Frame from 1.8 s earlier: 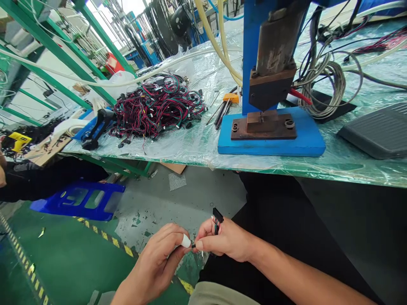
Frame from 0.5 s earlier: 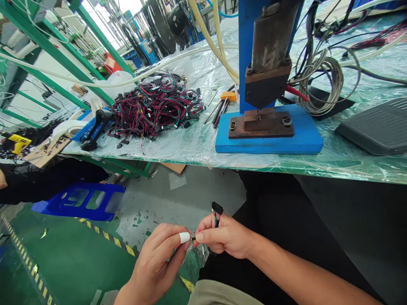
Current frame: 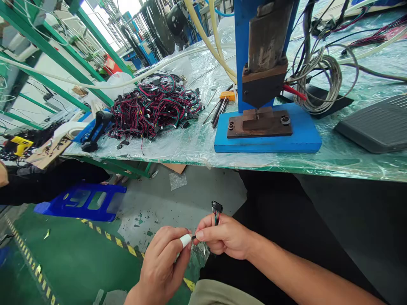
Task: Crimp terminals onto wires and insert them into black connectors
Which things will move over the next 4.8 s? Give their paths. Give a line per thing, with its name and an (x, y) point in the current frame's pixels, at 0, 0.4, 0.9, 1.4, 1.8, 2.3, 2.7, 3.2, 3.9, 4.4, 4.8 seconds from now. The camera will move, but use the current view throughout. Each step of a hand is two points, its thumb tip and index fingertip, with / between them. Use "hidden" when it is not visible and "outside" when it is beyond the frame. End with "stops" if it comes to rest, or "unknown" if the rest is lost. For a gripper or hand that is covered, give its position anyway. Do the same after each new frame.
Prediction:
red and black wire harness with black connector: (216, 219) (216, 217) (215, 222) (214, 222) (213, 224) (210, 222) (208, 223) (198, 223) (198, 220) stops
left hand: (184, 244)/(194, 244) (193, 230)/(193, 221) (193, 221)/(195, 218) (191, 219)/(192, 216) (189, 217)/(190, 215) (192, 215)/(192, 210) (203, 217)/(205, 224) (208, 221)/(203, 212) (188, 208)/(186, 204) (203, 225)/(199, 224) (198, 222)/(198, 222)
right hand: (197, 237)/(200, 239) (192, 223)/(197, 230) (193, 219)/(197, 233) (193, 221)/(203, 235) (192, 223)/(198, 235) (190, 228)/(200, 238) (189, 236)/(205, 233) (190, 241)/(192, 237) (195, 216)/(199, 220) stops

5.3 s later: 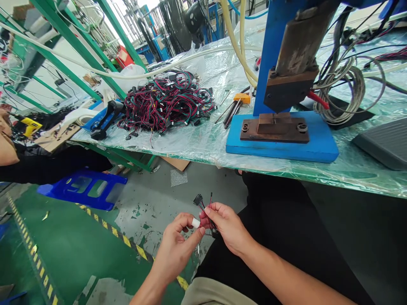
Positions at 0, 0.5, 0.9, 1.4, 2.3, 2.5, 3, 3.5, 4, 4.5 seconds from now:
red and black wire harness with black connector: (207, 215) (205, 218) (210, 215) (211, 215) (211, 217) (212, 217) (213, 217) (213, 217) (216, 215) (216, 216)
left hand: (203, 226)/(202, 231) (198, 219)/(196, 222) (194, 218)/(193, 222) (193, 218)/(193, 220) (194, 217)/(195, 224) (194, 216)/(196, 225) (193, 216)/(194, 227) (194, 217)/(193, 232) stops
right hand: (204, 207)/(205, 213) (204, 205)/(206, 217) (196, 219)/(200, 224) (197, 218)/(200, 224) (197, 222)/(199, 229) (198, 220)/(199, 228) (196, 222)/(199, 229) (198, 221)/(203, 228) (198, 221)/(203, 229) (197, 224)/(200, 230)

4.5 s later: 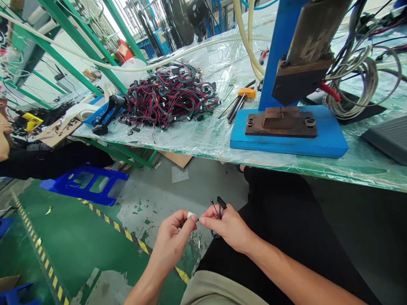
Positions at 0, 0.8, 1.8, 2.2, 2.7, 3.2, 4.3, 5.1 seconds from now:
red and black wire harness with black connector: (219, 211) (217, 212) (216, 216) (218, 218) (219, 225) (217, 223) (223, 218) (224, 227)
left hand: (196, 214)/(195, 228) (200, 213)/(200, 209) (197, 210)/(198, 209) (197, 210)/(197, 209) (203, 209)/(205, 210) (202, 207)/(202, 207) (206, 201)/(207, 202) (202, 205)/(205, 205)
right hand: (200, 219)/(203, 225) (200, 212)/(203, 221) (199, 215)/(206, 230) (199, 217)/(204, 231) (204, 217)/(209, 232) (201, 216)/(213, 232) (207, 205)/(216, 226) (208, 213)/(213, 235)

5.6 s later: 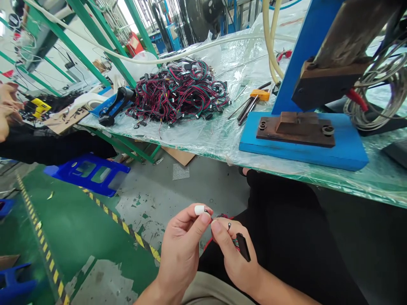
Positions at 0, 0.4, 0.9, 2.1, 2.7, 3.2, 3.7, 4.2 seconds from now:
red and black wire harness with black connector: (235, 241) (237, 240) (237, 230) (231, 224) (229, 228) (230, 232) (243, 243) (242, 247)
left hand: (209, 214)/(208, 212) (211, 211)/(210, 211) (212, 207)/(213, 208) (213, 202)/(218, 204) (214, 204)/(214, 205) (213, 203)/(214, 204) (216, 214)/(218, 212) (215, 219)/(217, 220)
right hand: (214, 225)/(226, 248) (216, 220)/(227, 245) (219, 213)/(224, 238) (215, 210)/(222, 234) (212, 216)/(224, 238) (213, 218)/(220, 242) (221, 223)/(225, 250) (222, 228)/(222, 253)

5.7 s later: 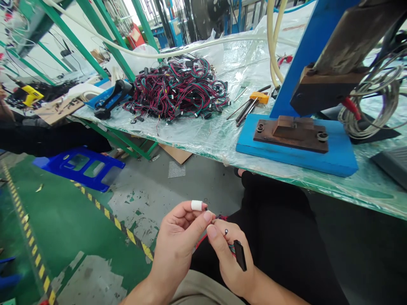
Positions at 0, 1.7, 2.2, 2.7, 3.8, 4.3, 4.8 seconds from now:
red and black wire harness with black connector: (232, 248) (279, 204) (315, 188) (361, 166) (301, 142) stops
left hand: (210, 212)/(204, 207) (243, 192)/(231, 193) unknown
right hand: (212, 229)/(221, 253) (249, 190)/(241, 197) unknown

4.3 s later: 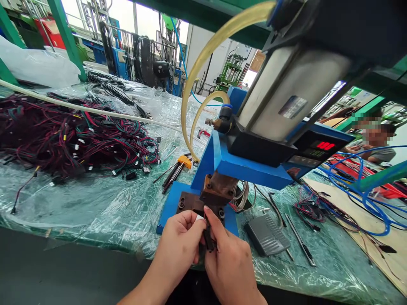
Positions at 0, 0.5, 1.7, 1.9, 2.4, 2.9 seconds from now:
red and black wire harness with black connector: (209, 238) (210, 237) (207, 244) (223, 261) (248, 280) (246, 286)
right hand: (217, 241)/(207, 209) (217, 241)/(207, 208) (212, 239)/(208, 208) (226, 245)/(226, 216) (278, 253)/(275, 235) (274, 248)/(277, 234)

